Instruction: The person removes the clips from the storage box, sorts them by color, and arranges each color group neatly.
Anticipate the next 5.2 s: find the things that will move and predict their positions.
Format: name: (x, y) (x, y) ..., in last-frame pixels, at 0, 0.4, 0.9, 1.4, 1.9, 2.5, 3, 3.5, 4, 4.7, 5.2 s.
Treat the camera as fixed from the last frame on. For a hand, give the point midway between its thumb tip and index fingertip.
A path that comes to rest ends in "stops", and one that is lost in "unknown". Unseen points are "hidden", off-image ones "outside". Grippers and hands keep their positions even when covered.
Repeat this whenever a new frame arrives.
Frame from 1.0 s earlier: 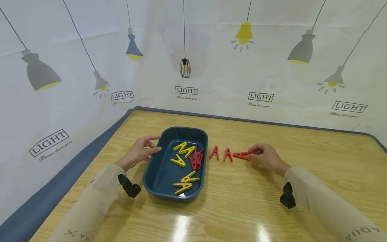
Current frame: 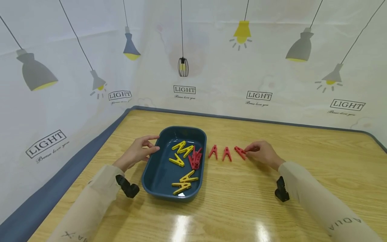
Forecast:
right hand: (243, 151) (243, 152) (241, 152) (241, 154) (241, 155) (241, 155) (242, 152) (224, 145) (201, 141) (190, 142) (184, 150)

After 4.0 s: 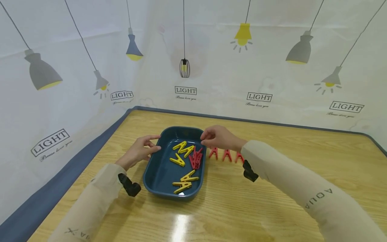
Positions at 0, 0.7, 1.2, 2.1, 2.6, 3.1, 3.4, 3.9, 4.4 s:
red clothespin: (194, 161) (194, 161) (194, 161) (190, 164) (182, 164) stops
right hand: (202, 142) (190, 143) (185, 150) (186, 158) (182, 157) (180, 159) (179, 158) (182, 162) (182, 164)

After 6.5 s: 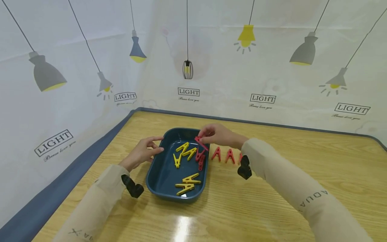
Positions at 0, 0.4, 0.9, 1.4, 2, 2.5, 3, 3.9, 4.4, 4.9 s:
red clothespin: (201, 143) (226, 141) (246, 145) (255, 152) (256, 157) stops
right hand: (200, 139) (223, 137) (242, 142) (251, 148) (253, 152) (252, 153) (253, 152) (255, 156) (252, 147) (221, 142)

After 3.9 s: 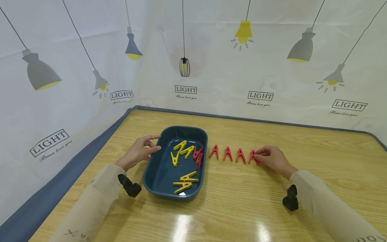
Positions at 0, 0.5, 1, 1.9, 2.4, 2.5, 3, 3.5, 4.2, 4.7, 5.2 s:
red clothespin: (197, 154) (197, 154) (197, 154) (197, 154) (197, 154) (197, 154) (194, 156) (187, 158) (182, 158) stops
right hand: (253, 153) (249, 145) (218, 140) (188, 144) (186, 146) (186, 147) (188, 149) (185, 153) (182, 154) (183, 157) (183, 158)

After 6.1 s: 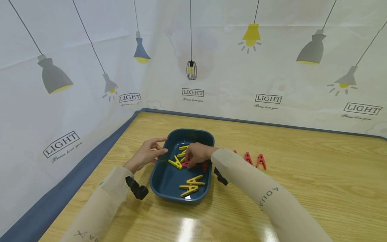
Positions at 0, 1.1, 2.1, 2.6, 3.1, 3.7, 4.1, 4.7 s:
red clothespin: (187, 163) (187, 160) (194, 152) (207, 150) (239, 149) (269, 151) (275, 155) (276, 160)
right hand: (188, 163) (186, 159) (191, 150) (204, 146) (234, 145) (263, 146) (269, 149) (271, 152)

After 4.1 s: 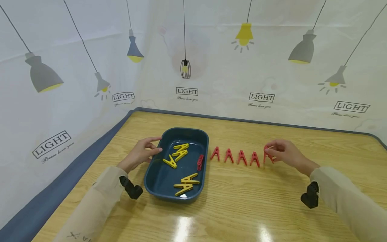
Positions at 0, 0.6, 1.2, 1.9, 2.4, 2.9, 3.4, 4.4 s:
right hand: (262, 147) (264, 150) (262, 151) (263, 152) (263, 155) (265, 153) (254, 145) (195, 141)

